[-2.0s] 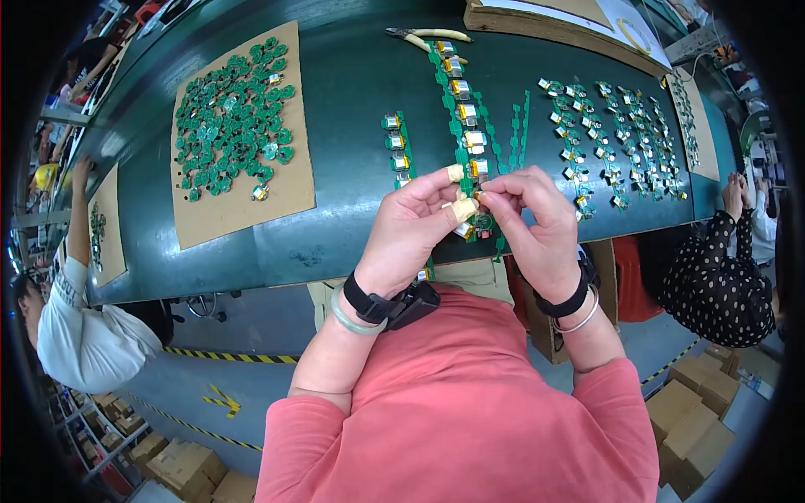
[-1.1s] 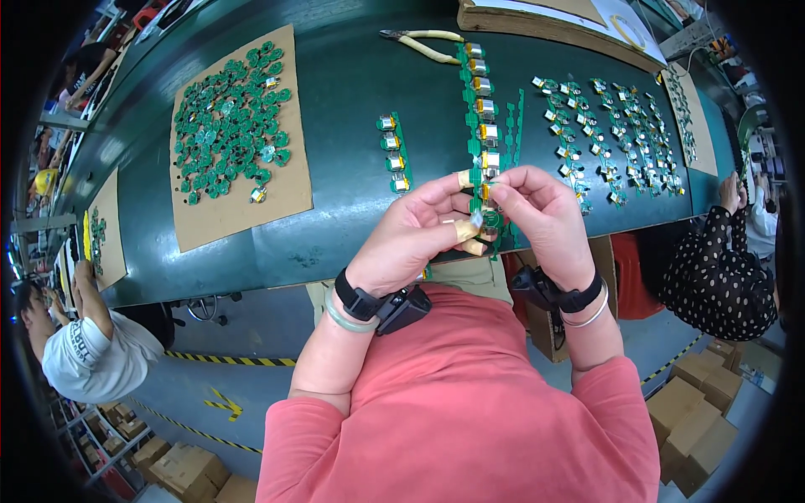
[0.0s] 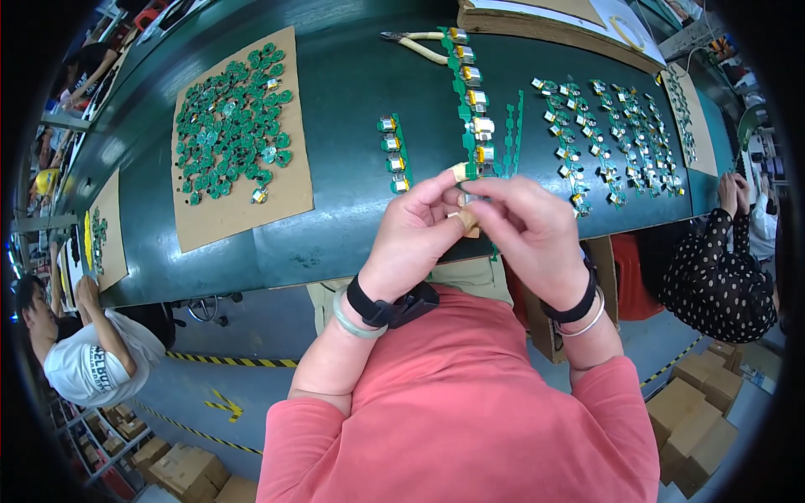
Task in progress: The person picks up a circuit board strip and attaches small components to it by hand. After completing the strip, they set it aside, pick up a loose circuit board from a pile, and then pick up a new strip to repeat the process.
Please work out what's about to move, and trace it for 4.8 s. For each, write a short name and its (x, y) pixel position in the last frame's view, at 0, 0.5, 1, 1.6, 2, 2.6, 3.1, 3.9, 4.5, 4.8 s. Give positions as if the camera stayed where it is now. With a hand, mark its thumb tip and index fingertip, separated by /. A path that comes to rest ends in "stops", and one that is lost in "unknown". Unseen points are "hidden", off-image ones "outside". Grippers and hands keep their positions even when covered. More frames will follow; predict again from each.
green circuit board strip: (474, 126) (459, 122) (469, 119) (457, 121) (448, 152) (396, 200) (311, 141) (247, 169) (247, 199) (246, 208)
left hand: (470, 213)/(471, 167) (460, 208)/(462, 159) (464, 211)/(468, 163) (455, 219)/(453, 175) (401, 230)/(415, 188) outside (330, 150)/(343, 139) (274, 157)/(291, 161) (195, 168)/(190, 175) (233, 132)/(256, 129)
right hand: (485, 204)/(483, 193) (492, 213)/(495, 199) (489, 208)/(490, 196) (474, 218)/(475, 220) (437, 234)/(438, 235) (445, 193)/(443, 182) (363, 185)/(363, 181) (302, 184)/(304, 190) (321, 226)/(325, 222) (320, 233)/(324, 231)

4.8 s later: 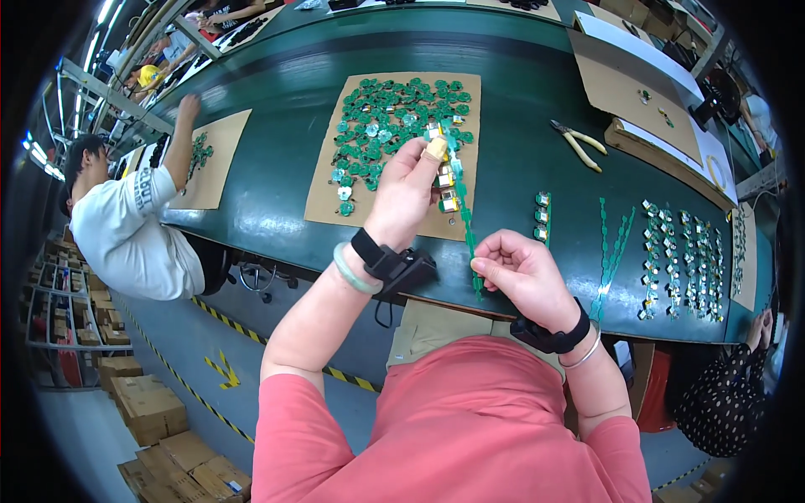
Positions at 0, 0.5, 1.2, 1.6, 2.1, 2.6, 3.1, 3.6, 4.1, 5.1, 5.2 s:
green circuit board strip: (463, 211) (482, 246) (608, 259) (617, 258) stops
green circuit board strip: (542, 229) (542, 229) (542, 229) (542, 229) (556, 255) (576, 240) (556, 227) (533, 225) (537, 222) (527, 239) (523, 241)
left hand: (435, 142)/(449, 150) (474, 184)/(484, 187) (325, 168)/(320, 168) (469, 214)/(450, 217) (536, 271)/(522, 251) (539, 242)/(541, 237) (535, 233)/(538, 238) (517, 221)/(523, 230) (501, 216)/(504, 222) (506, 184)/(508, 183) (511, 185)/(517, 185)
right hand: (477, 259)/(478, 259) (494, 221)/(488, 221) (614, 229)/(612, 227) (586, 254)/(579, 252) (569, 287)/(559, 287) (554, 268)/(551, 266) (549, 250)/(541, 248) (535, 238)/(527, 239) (533, 239)/(525, 243) (522, 278)/(520, 279) (526, 276)/(522, 276)

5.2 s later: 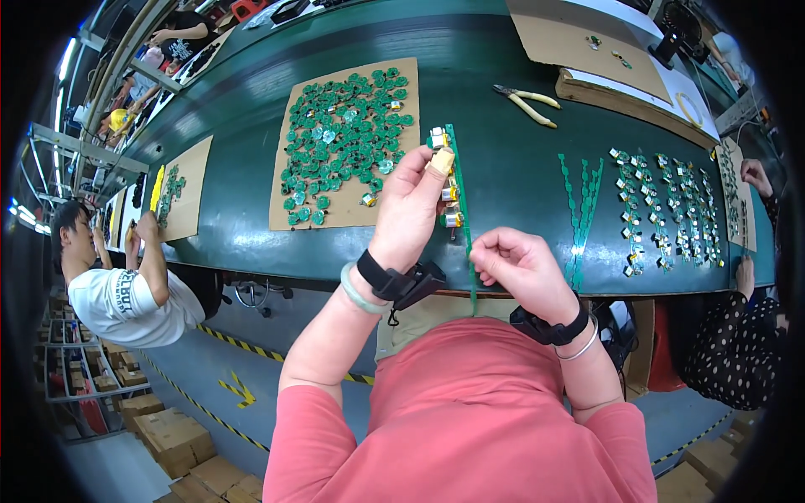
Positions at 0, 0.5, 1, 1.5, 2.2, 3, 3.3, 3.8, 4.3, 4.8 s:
green circuit board strip: (462, 214) (477, 247) (557, 235) (563, 233) (563, 233) (563, 233) (563, 233) (563, 233) hidden hidden
green circuit board strip: (628, 211) (628, 211) (628, 211) (628, 211) (634, 213) (714, 202) (560, 215) (515, 214) (517, 221) (510, 222)
bunch of small round circuit boards: hidden hidden (424, 185) (407, 176) (394, 187) (380, 200) stops
left hand: (443, 159)/(455, 158) (467, 188)/(477, 191) (427, 188)/(417, 185) (395, 201)/(389, 180) (437, 199)/(433, 150) (522, 190)/(524, 164) (518, 170)/(522, 150) (507, 185)/(513, 175) (518, 194)/(520, 179) (505, 193)/(504, 172)
right hand: (479, 250)/(477, 250) (490, 223)/(483, 224) (564, 191)/(561, 196) (620, 194)/(616, 195) (625, 158)/(627, 153) (692, 165)/(689, 159) (564, 159)/(560, 152) (537, 175)/(531, 169) (527, 182)/(522, 174) (532, 197)/(534, 183)

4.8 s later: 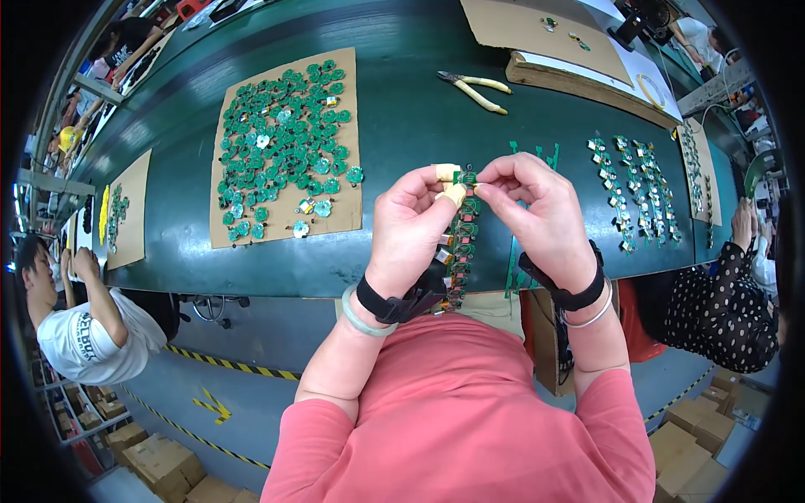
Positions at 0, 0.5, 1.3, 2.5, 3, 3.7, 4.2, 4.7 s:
green circuit board strip: (462, 239) (459, 244) (462, 246) (460, 244) (467, 238) (472, 238) (471, 247) (483, 243)
left hand: (455, 190)/(454, 167) (456, 196)/(458, 177) (454, 203)/(464, 187) (460, 216)/(461, 203) (469, 217)/(463, 203) (462, 216)/(469, 192) (459, 217)/(466, 196) (463, 233)/(479, 216)
right hand: (486, 193)/(488, 178) (480, 187)/(479, 178) (483, 193)/(479, 192) (488, 206)/(492, 191) (475, 222)/(479, 205) (483, 210)/(486, 196) (484, 216)/(486, 206) (493, 204)/(493, 204)

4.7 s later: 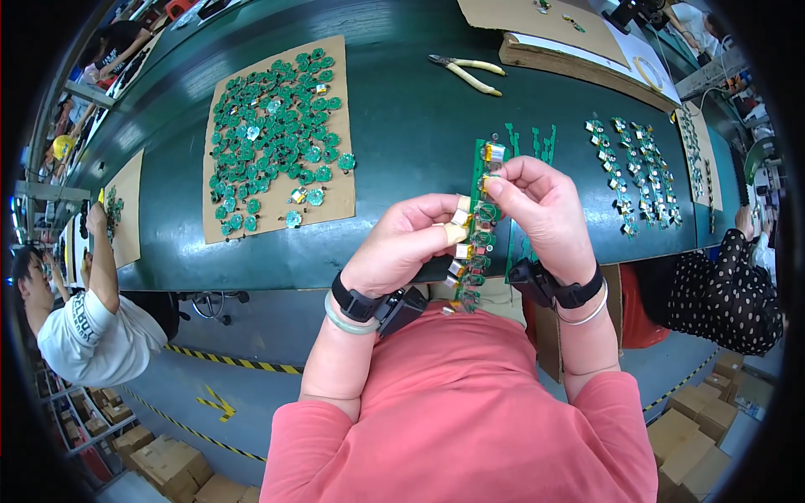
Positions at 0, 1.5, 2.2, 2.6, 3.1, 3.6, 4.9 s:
green circuit board strip: (479, 224) (469, 216) (469, 219) (469, 224) (475, 210) (474, 206) (474, 199)
right hand: (490, 185)/(490, 185) (483, 211)/(487, 196) (483, 204)/(485, 195) (484, 209)/(486, 201) (487, 195)/(491, 187) (495, 200)/(492, 193) (483, 209)/(487, 200)

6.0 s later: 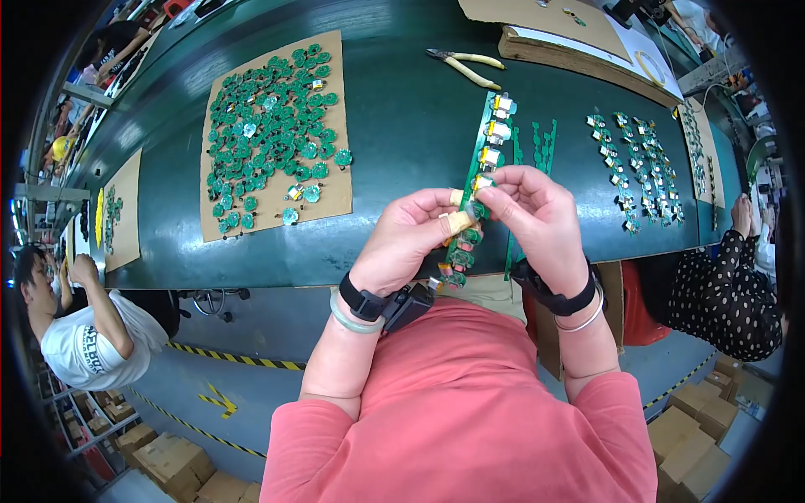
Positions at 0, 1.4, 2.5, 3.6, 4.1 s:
green circuit board strip: (478, 191) (470, 180) (478, 182) (485, 175) (471, 160)
right hand: (485, 195)/(488, 187) (481, 212)/(484, 196) (483, 209)/(484, 206) (501, 198)/(492, 198) (482, 224)/(488, 207)

